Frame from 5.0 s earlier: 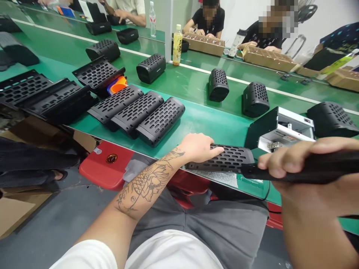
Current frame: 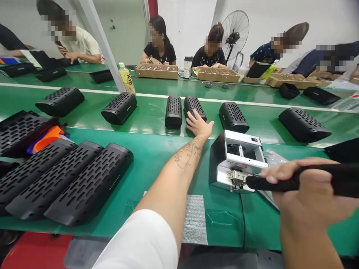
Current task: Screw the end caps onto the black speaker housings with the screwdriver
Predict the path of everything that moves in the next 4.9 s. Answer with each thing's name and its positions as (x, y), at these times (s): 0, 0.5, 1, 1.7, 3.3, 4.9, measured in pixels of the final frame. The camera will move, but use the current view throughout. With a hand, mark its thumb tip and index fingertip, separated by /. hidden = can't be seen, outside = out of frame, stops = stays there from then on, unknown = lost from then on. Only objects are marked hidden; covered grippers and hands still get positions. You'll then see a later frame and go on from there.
black electric screwdriver: (309, 180) (330, 226) outside outside outside hidden
black perforated speaker housing: (195, 111) (181, 148) outside outside outside outside
left hand: (212, 122)/(194, 110) (179, 163)/(164, 138) (143, 240)/(150, 205) (150, 245)/(151, 206) (155, 246)/(150, 200) (161, 241)/(153, 199)
right hand: (305, 168)/(298, 168) (311, 216)/(298, 199) unknown

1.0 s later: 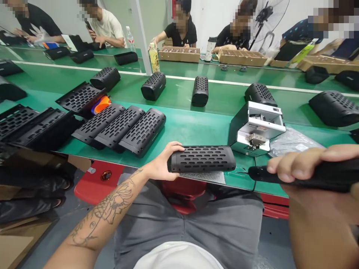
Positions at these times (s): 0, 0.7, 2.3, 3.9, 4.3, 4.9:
black electric screwdriver: (311, 173) (268, 158) (246, 161) hidden (204, 165) (184, 156)
black perforated speaker housing: (202, 159) (190, 156) (174, 161) (183, 157) (172, 163) (162, 164)
left hand: (177, 175)/(185, 151) (183, 178)/(185, 151) (187, 177)/(186, 146) (191, 177)/(187, 147) (193, 178)/(189, 148) (195, 177)/(191, 149)
right hand: outside/(321, 159) (270, 157)/(267, 153) (268, 159)/(261, 148) unknown

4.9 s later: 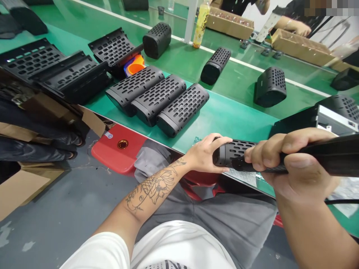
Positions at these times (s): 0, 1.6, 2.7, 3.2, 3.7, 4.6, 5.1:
black electric screwdriver: (309, 155) outside outside outside outside outside outside
black perforated speaker housing: (244, 155) (245, 155) (246, 155) (250, 153) (249, 154) (247, 154) (252, 155)
left hand: (227, 172)/(232, 141) (241, 169)/(255, 143) (242, 168)/(257, 140) (257, 150)/(249, 133) (248, 143)/(234, 144) stops
right hand: (286, 157)/(287, 155) outside (358, 180)/(356, 183) outside outside outside/(346, 159) outside

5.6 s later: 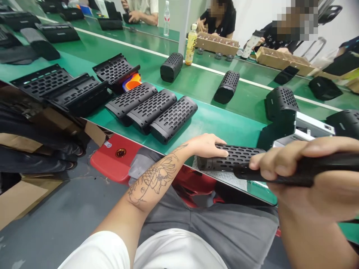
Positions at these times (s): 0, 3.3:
black perforated speaker housing: (231, 158) (284, 104)
black perforated speaker housing: (227, 87) (250, 163)
left hand: (227, 155)/(226, 146) (202, 168)/(213, 143)

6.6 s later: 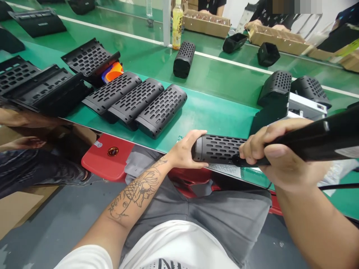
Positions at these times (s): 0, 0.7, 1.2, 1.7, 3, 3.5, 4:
black electric screwdriver: (303, 143) (316, 149) (340, 134) (289, 168) (346, 146) outside outside
left hand: (207, 167)/(207, 132) (207, 167)/(206, 133) (212, 173)/(207, 134) (213, 170)/(209, 135) (216, 175)/(198, 145) (225, 170)/(249, 154) (227, 163)/(236, 135)
right hand: (270, 148)/(268, 149) (305, 146)/(293, 148) (351, 110)/(358, 123) (309, 176)/(298, 152) (321, 139)/(300, 136) (358, 112)/(358, 123) outside

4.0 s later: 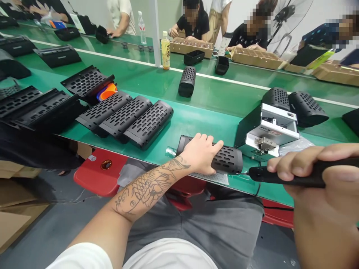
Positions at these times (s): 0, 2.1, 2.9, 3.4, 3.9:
black electric screwdriver: (309, 173) (270, 160) (266, 148) (305, 137) (244, 161)
left hand: (214, 171)/(220, 143) (211, 146)/(201, 149) (210, 146)/(201, 151) (210, 145)/(202, 151) (212, 146)/(204, 149)
right hand: (333, 172)/(324, 160) (282, 158)/(279, 147) (229, 154)/(236, 157) (304, 116)/(315, 125) (267, 164)/(261, 145)

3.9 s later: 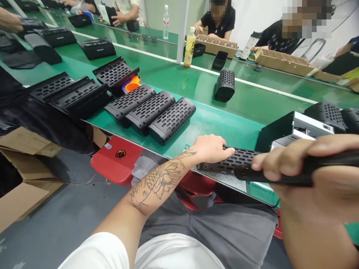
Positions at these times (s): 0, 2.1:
black perforated speaker housing: (231, 161) (271, 98)
left hand: (236, 150)/(225, 152) (275, 103)/(263, 91)

